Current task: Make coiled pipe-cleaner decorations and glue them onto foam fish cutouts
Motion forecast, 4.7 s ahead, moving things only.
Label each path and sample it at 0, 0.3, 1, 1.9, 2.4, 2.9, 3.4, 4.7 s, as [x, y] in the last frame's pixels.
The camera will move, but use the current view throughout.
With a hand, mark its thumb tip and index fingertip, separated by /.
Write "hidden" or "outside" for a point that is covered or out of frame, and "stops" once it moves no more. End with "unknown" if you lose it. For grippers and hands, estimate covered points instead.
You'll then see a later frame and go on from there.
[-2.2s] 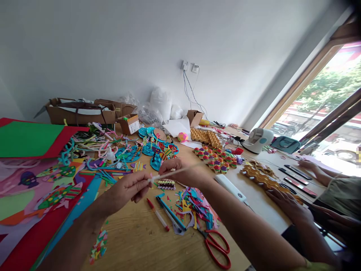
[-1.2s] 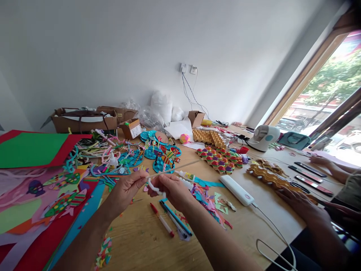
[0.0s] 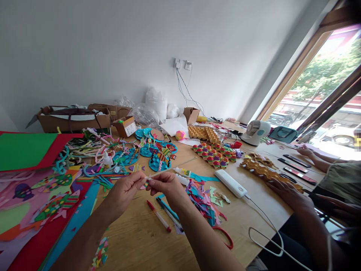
thin wooden stick: [158, 174] [155, 170] [183, 191] [173, 177] [168, 170] [160, 169] [151, 168] [156, 172]
white pipe cleaner: [147, 181] [146, 179] [151, 188] [152, 178] [145, 177] [145, 181] [139, 177] [143, 176]
left hand: [147, 178]/[143, 191] [143, 176]/[143, 183] [147, 190]/[146, 201] [144, 188]/[145, 194] [141, 177]/[140, 186] [136, 182]/[137, 189] [130, 176]/[131, 182] [136, 177]/[135, 184]
right hand: [148, 181]/[146, 184] [149, 184]/[148, 190] [157, 188]/[157, 192] [160, 187]/[159, 193] [149, 179]/[149, 188] [155, 183]/[155, 188] [153, 188]/[152, 188] [150, 178]/[149, 183]

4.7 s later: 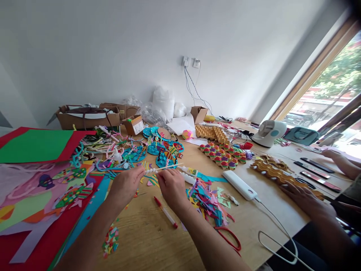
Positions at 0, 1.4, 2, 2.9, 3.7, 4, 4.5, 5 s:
thin wooden stick: [164, 169] [160, 163] [164, 172] [173, 188] [169, 192] [170, 189] [158, 173] [150, 183]
white pipe cleaner: [151, 172] [148, 169] [154, 177] [158, 183] [158, 187] [157, 185] [149, 165] [137, 165]
left hand: [144, 172]/[143, 179] [143, 171]/[140, 179] [148, 177]/[144, 185] [150, 182]/[151, 187] [149, 184]/[153, 189] [148, 182]/[151, 187] [141, 167]/[141, 160] [152, 172]/[148, 167]
right hand: [157, 174]/[157, 179] [156, 169]/[155, 172] [161, 175]/[163, 178] [165, 186]/[165, 188] [166, 190]/[167, 192] [165, 189]/[167, 192] [162, 180]/[167, 186] [148, 184]/[153, 190]

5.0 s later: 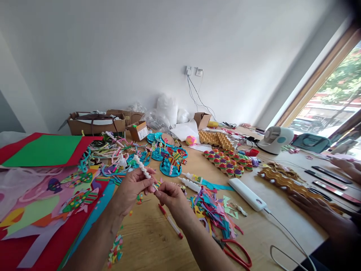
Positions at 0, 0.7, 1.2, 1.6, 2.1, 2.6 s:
thin wooden stick: [157, 190] [159, 237] [163, 252] stops
white pipe cleaner: [144, 171] [126, 165] [150, 183] [163, 188] [176, 182] [173, 184]
left hand: [158, 179]/[155, 174] [146, 171]/[142, 172] [165, 193]/[163, 193] [167, 189]/[166, 186] [172, 181]/[172, 182] [163, 180]/[164, 178]
right hand: [154, 191]/[159, 197] [171, 247]/[169, 253] [167, 195]/[164, 194] [175, 196]/[177, 198] [185, 184]/[182, 185] [184, 184]/[182, 185]

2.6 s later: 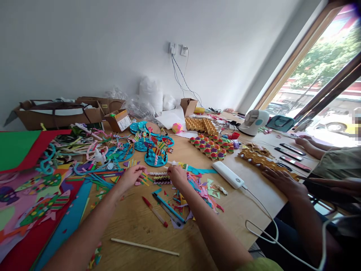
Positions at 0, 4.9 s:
thin wooden stick: [145, 247] [166, 216]
right hand: [170, 173]/[168, 174] [175, 221]/[173, 226]

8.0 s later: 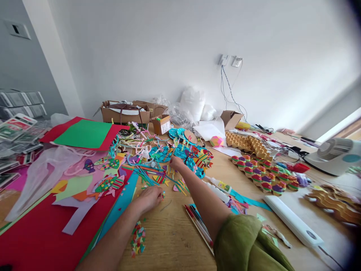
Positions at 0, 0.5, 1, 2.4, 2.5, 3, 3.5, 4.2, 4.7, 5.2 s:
striped foam fish with purple head: [170, 169] [169, 168] [176, 156] [191, 195] [192, 196] [185, 158] [177, 168] stops
yellow foam fish with green stripes and pink head: [179, 187] [179, 187] [179, 187] [179, 187] [179, 187] [179, 187] [179, 187] [179, 187] [187, 172] [186, 170]
left hand: [160, 198]/[160, 202] [161, 198]/[159, 202] [164, 180]/[165, 181] [175, 179]/[175, 179] [177, 177]/[177, 179] [167, 171]/[165, 170] [162, 168]/[159, 166] [168, 176]/[168, 176] [167, 172]/[165, 170] [172, 175]/[174, 169]
right hand: [169, 165]/[170, 162] [169, 163]/[170, 161] [180, 154]/[179, 154] [183, 192]/[180, 189] [184, 190]/[183, 189] [186, 161]/[183, 161] [175, 165]/[177, 162] unknown

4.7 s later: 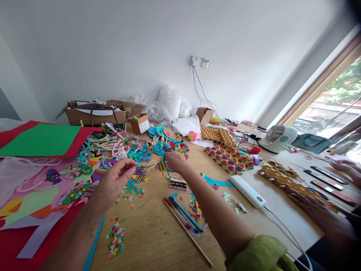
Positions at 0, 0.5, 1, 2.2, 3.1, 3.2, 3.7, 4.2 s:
yellow foam fish with green stripes and pink head: [164, 166] [156, 164] [154, 176] [156, 180] [150, 176] [150, 176] [166, 165] [159, 169]
left hand: [138, 168]/[137, 167] [143, 170]/[147, 164] [149, 178]/[151, 167] [148, 173]/[155, 171] [151, 178]/[149, 174] [152, 180]/[150, 178] [133, 166]/[133, 160] [114, 158]/[114, 153]
right hand: [167, 161]/[167, 161] [166, 167]/[168, 168] [164, 177]/[166, 174] [168, 181]/[169, 177] [159, 177]/[160, 173] [154, 179]/[156, 176] [170, 163]/[172, 163] [160, 164]/[161, 163]

